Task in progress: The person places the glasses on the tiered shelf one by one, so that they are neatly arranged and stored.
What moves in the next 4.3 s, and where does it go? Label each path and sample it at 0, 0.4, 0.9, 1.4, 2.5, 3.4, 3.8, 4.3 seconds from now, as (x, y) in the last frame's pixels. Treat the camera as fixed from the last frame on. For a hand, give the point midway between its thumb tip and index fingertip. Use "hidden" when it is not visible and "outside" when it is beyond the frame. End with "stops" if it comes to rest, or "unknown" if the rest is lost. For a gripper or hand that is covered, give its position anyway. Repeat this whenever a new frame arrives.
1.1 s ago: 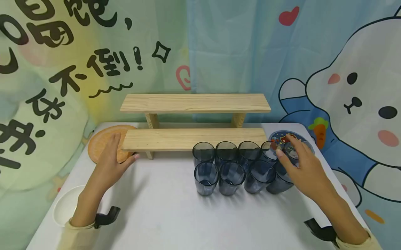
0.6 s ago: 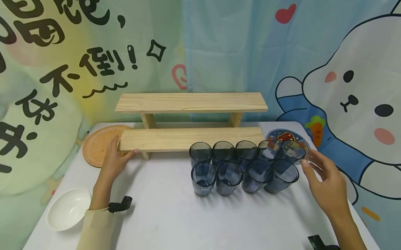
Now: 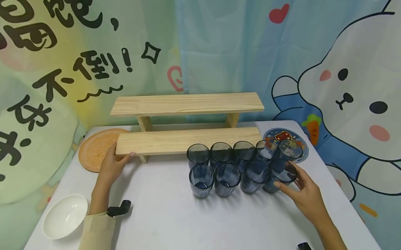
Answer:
blue translucent glass: (280, 176) (280, 176) (280, 176) (282, 177) (281, 111) (257, 86) (255, 86) (254, 86)
right hand: (286, 169) (284, 169) (283, 170) (287, 168) (284, 105) (260, 80) stops

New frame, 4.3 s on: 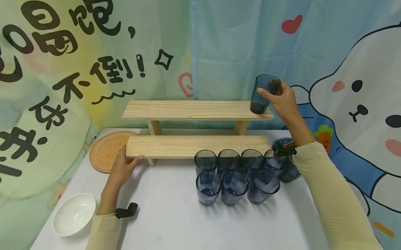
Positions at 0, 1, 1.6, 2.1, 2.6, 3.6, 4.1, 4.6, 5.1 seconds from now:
blue translucent glass: (263, 186) (263, 186) (263, 186) (264, 187) (264, 187) (271, 127) (249, 104) (240, 97) (238, 95)
right hand: (268, 86) (291, 131) (276, 177) (268, 180) (269, 178) (274, 120) (253, 95) (242, 90) (241, 89)

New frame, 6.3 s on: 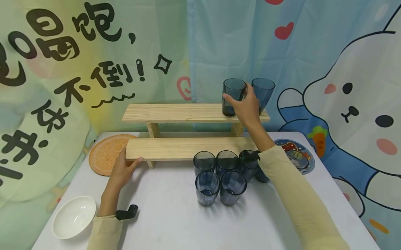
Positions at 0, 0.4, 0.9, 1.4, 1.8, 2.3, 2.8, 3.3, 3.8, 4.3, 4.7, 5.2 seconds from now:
blue translucent glass: (232, 188) (232, 188) (232, 188) (233, 188) (233, 187) (234, 188) (238, 178) (228, 142) (213, 104) (209, 97) stops
right hand: (240, 89) (247, 98) (249, 155) (236, 179) (235, 180) (235, 180) (240, 169) (230, 131) (216, 94) (211, 91) (208, 91) (208, 89)

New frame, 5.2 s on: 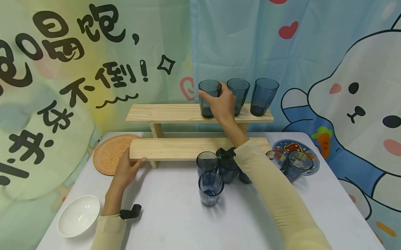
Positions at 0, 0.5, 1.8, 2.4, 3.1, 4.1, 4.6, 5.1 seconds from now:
blue translucent glass: (211, 188) (211, 188) (211, 188) (211, 188) (211, 188) (211, 188) (209, 186) (204, 150)
right hand: (211, 89) (213, 88) (224, 100) (231, 154) (216, 181) (215, 181) (214, 177) (207, 143)

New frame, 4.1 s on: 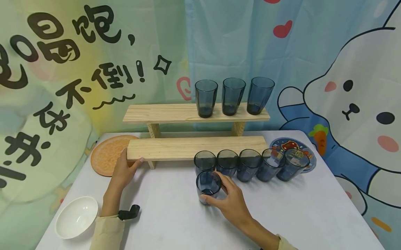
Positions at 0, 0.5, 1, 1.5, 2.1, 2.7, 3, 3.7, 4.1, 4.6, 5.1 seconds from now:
blue translucent glass: (209, 187) (206, 184) (200, 149) (187, 109) (175, 98) stops
right hand: (213, 180) (211, 176) (204, 142) (190, 101) (176, 90) (178, 87) (178, 86) (181, 86) (182, 91) (208, 97) (269, 101)

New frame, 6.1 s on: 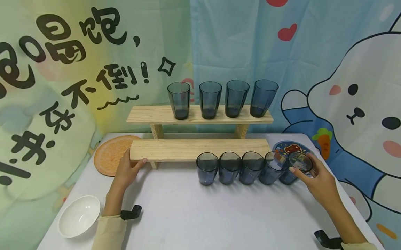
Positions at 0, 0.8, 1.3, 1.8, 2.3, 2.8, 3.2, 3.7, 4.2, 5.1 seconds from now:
blue translucent glass: (296, 168) (296, 168) (296, 168) (298, 167) (309, 145) (261, 133) (209, 127) (165, 118) (148, 105) (145, 100)
right hand: (303, 158) (302, 160) (301, 161) (304, 159) (312, 140) (265, 124) (214, 117) (169, 108) (154, 95) (153, 88)

